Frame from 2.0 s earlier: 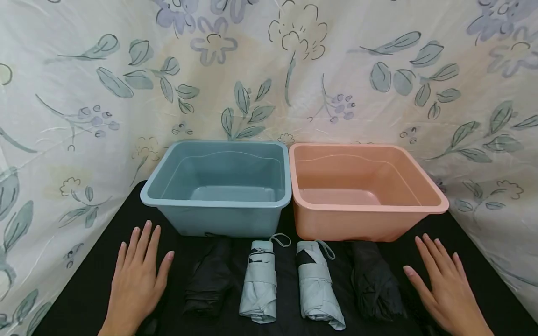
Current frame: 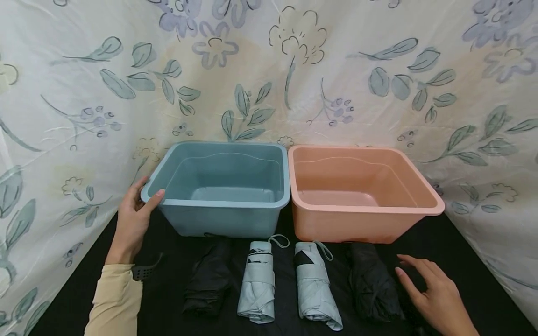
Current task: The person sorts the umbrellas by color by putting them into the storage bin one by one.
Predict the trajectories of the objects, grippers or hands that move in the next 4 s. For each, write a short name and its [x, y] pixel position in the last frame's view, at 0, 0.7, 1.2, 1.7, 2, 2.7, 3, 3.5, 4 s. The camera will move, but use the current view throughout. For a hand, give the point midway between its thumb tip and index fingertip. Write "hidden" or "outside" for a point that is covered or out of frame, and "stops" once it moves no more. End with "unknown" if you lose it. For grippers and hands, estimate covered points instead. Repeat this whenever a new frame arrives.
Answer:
right hand: [401, 264] [396, 267] [382, 258] [361, 261] [358, 261] [362, 267] [359, 266] [355, 266] [362, 264]

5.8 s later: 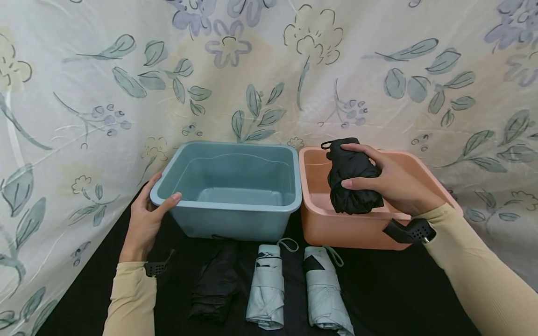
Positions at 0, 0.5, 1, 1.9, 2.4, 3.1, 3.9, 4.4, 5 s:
black folded umbrella: [352, 176] [337, 169] [328, 175] [322, 185] [320, 190] [319, 193] [316, 197] stops
right hand: [345, 164] [329, 157] [319, 167] [310, 179] [309, 185] [310, 191] [310, 184] [315, 183] [341, 193]

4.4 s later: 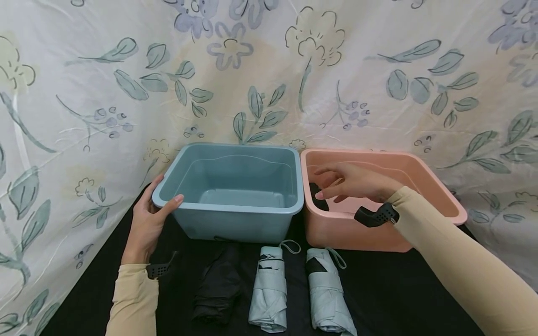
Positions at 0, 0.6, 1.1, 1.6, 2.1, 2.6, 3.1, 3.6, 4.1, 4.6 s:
right hand: [317, 184] [344, 195] [358, 224] [341, 254] [329, 267] [322, 281] [320, 286] [312, 283] stops

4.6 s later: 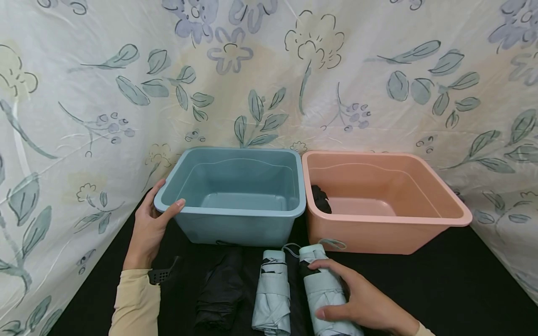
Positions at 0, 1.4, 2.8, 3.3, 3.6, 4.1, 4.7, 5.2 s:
light blue folded umbrella: [324, 294] [324, 271] [244, 189] [227, 178] [218, 176] [206, 176] [198, 178] [193, 178]
right hand: [316, 286] [318, 263] [234, 177] [217, 164] [208, 162] [197, 163] [191, 165] [188, 165]

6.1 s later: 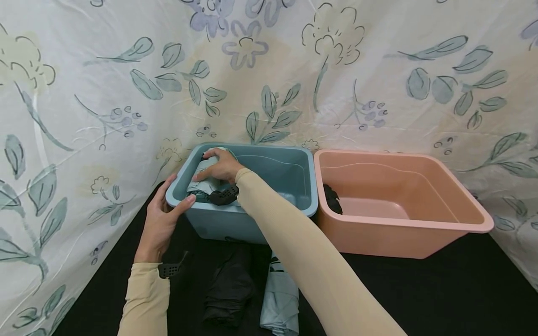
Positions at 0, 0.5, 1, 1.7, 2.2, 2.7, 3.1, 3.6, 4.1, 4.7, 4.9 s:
light blue folded umbrella: [206, 178] [208, 179] [207, 184] [202, 189] [215, 192] stops
right hand: [199, 167] [200, 171] [199, 172] [198, 169] [201, 164] [211, 163] [214, 168] [233, 177] [271, 196] [293, 253] [293, 267]

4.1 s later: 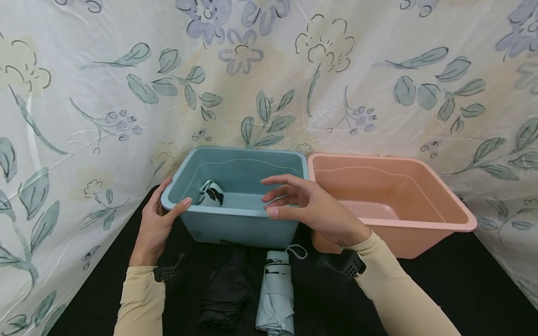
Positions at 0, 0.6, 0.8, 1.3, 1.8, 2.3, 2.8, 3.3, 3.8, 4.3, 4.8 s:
light blue folded umbrella: [276, 294] [276, 294] [276, 294] [276, 294] [276, 294] [275, 293] [273, 293] [277, 293] [280, 292] [276, 281] [263, 259]
right hand: [267, 197] [288, 252] [289, 267] [281, 282] [274, 279] [266, 282] [265, 283] [267, 281] [268, 275] [262, 264] [249, 242]

